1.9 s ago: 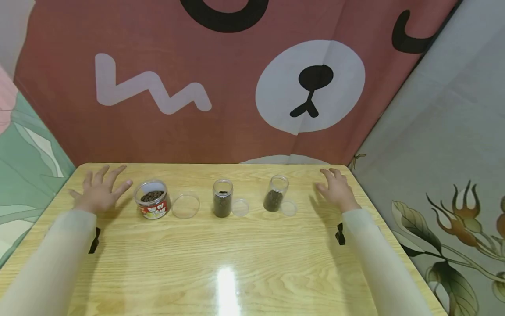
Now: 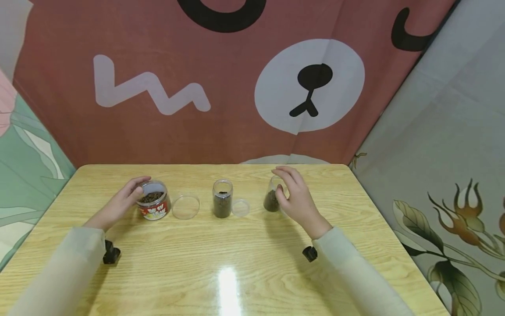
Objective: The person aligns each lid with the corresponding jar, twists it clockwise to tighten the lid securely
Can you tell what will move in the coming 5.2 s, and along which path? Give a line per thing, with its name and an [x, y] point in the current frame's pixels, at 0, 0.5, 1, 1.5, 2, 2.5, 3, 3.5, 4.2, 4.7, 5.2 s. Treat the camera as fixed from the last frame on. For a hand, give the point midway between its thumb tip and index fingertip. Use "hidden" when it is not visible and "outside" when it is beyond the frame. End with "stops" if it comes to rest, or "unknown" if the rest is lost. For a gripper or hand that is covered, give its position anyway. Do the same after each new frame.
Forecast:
left hand: [147, 182] [153, 193] stops
right hand: [278, 178] [254, 187] [232, 196] [208, 206] [194, 210] [189, 209] [189, 208] [192, 205] [190, 204] [188, 206] [187, 208]

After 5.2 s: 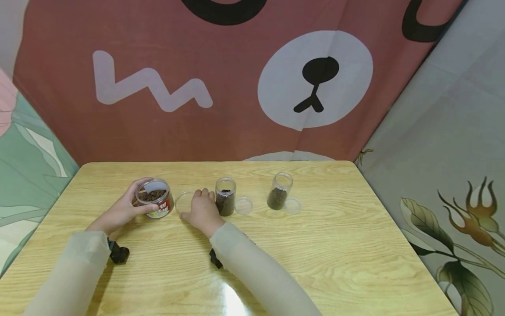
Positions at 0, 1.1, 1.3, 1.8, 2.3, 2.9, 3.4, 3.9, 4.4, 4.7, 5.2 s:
wide clear jar with red label: [155, 198] [157, 203] [157, 204] [157, 207] [159, 208] [162, 210] [163, 214] [167, 221] [172, 223] [173, 223] [178, 223]
large clear plastic lid: [189, 204] [189, 201] [189, 201] [188, 200] [187, 199] [189, 200] [190, 201] [189, 203] [186, 208] [181, 208] [177, 211]
left hand: [155, 191] [156, 195] [158, 198] [158, 200] [159, 201] [162, 205] [164, 210] [166, 218] [168, 220] [169, 220] [172, 219]
right hand: [190, 206] [193, 197] [193, 197] [193, 199] [190, 198] [189, 199] [189, 200] [186, 200] [182, 205] [176, 205] [172, 210]

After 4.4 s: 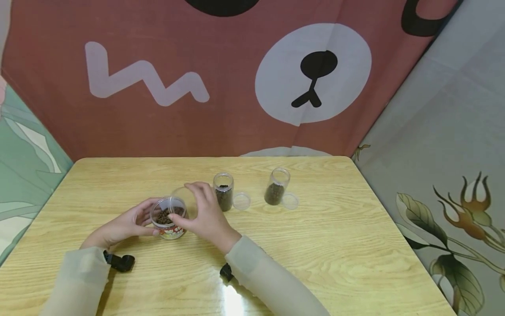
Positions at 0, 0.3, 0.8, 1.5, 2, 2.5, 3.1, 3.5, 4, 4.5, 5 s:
large clear plastic lid: [183, 204] [178, 203] [174, 207] [171, 207] stops
right hand: [179, 201] [173, 200] [168, 206] [165, 207] [165, 207] [164, 208] [167, 207] [166, 208] [165, 210] [166, 210] [170, 209]

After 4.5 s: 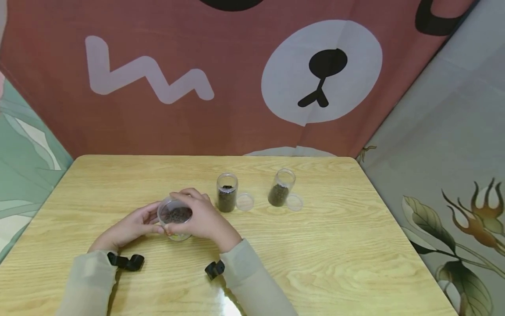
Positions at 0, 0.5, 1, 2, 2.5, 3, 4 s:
right hand: [169, 211] [173, 210] [170, 212] [164, 219] [166, 215] [184, 209] [183, 214]

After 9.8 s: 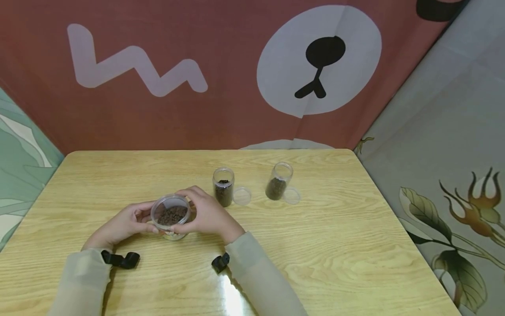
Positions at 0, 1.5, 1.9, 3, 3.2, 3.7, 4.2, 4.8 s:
wide clear jar with red label: [172, 218] [172, 217] [172, 216] [173, 206] [172, 204] [171, 199] [170, 197] [168, 194]
large clear plastic lid: [170, 211] [170, 210] [171, 209] [171, 198] [171, 196] [169, 191] [168, 189] [166, 186]
left hand: [166, 216] [165, 215] [165, 214] [163, 205] [162, 204] [161, 200] [160, 198] [158, 196]
right hand: [174, 211] [174, 212] [179, 215] [181, 203] [181, 201] [182, 197] [181, 194] [182, 192]

